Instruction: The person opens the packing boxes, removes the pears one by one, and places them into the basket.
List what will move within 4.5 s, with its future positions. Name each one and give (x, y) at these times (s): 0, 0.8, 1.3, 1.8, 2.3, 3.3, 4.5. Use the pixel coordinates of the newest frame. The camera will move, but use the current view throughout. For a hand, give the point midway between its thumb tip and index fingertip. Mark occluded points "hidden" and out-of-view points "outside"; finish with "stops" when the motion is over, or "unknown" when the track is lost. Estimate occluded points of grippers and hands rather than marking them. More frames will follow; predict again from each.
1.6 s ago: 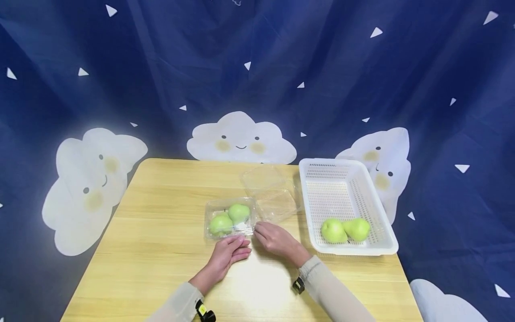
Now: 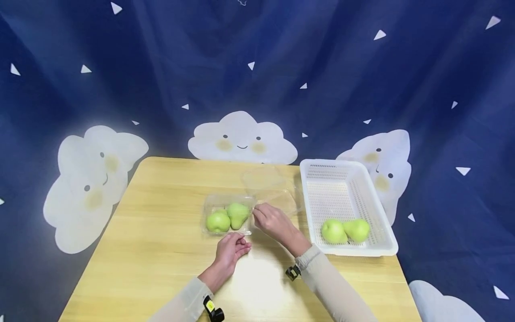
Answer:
left hand: (241, 237) (242, 238) (237, 238) (240, 240) (232, 242) (203, 243) (201, 223)
right hand: (252, 213) (252, 198) (253, 189) (258, 188) (261, 194) (245, 206) (235, 213)

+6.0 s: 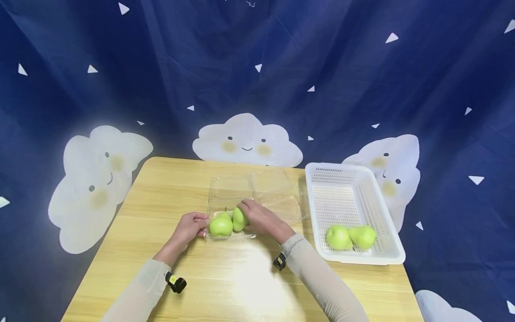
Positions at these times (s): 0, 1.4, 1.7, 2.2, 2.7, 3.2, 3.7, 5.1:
green pear: (241, 217) (254, 209) (260, 208) (277, 205) (292, 203) (307, 200) (325, 197) (353, 209)
right hand: (239, 218) (254, 211) (260, 208) (278, 206) (294, 202) (308, 200) (326, 197) (354, 210)

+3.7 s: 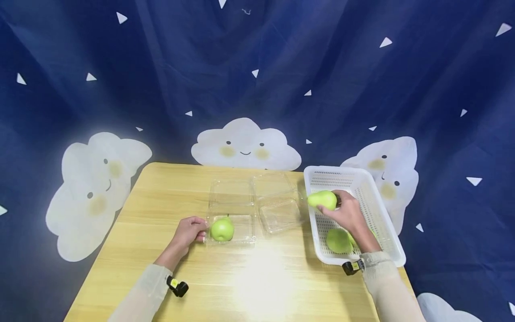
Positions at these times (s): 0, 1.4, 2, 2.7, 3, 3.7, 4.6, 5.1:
green pear: (323, 200) (352, 211) (353, 216) (351, 219) stops
right hand: (325, 200) (354, 213) (354, 219) (352, 211) (336, 192) (260, 204) (220, 227) (218, 229)

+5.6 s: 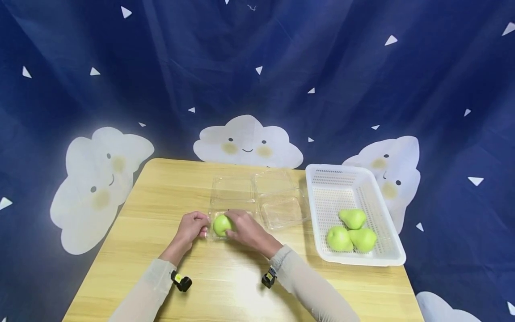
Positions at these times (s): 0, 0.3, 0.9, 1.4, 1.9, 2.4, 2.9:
green pear: (224, 224) (228, 221) (250, 210) (280, 201) (323, 197) (334, 207) (330, 217)
right hand: (223, 224) (228, 221) (251, 210) (283, 201) (326, 196) (336, 203) (331, 214)

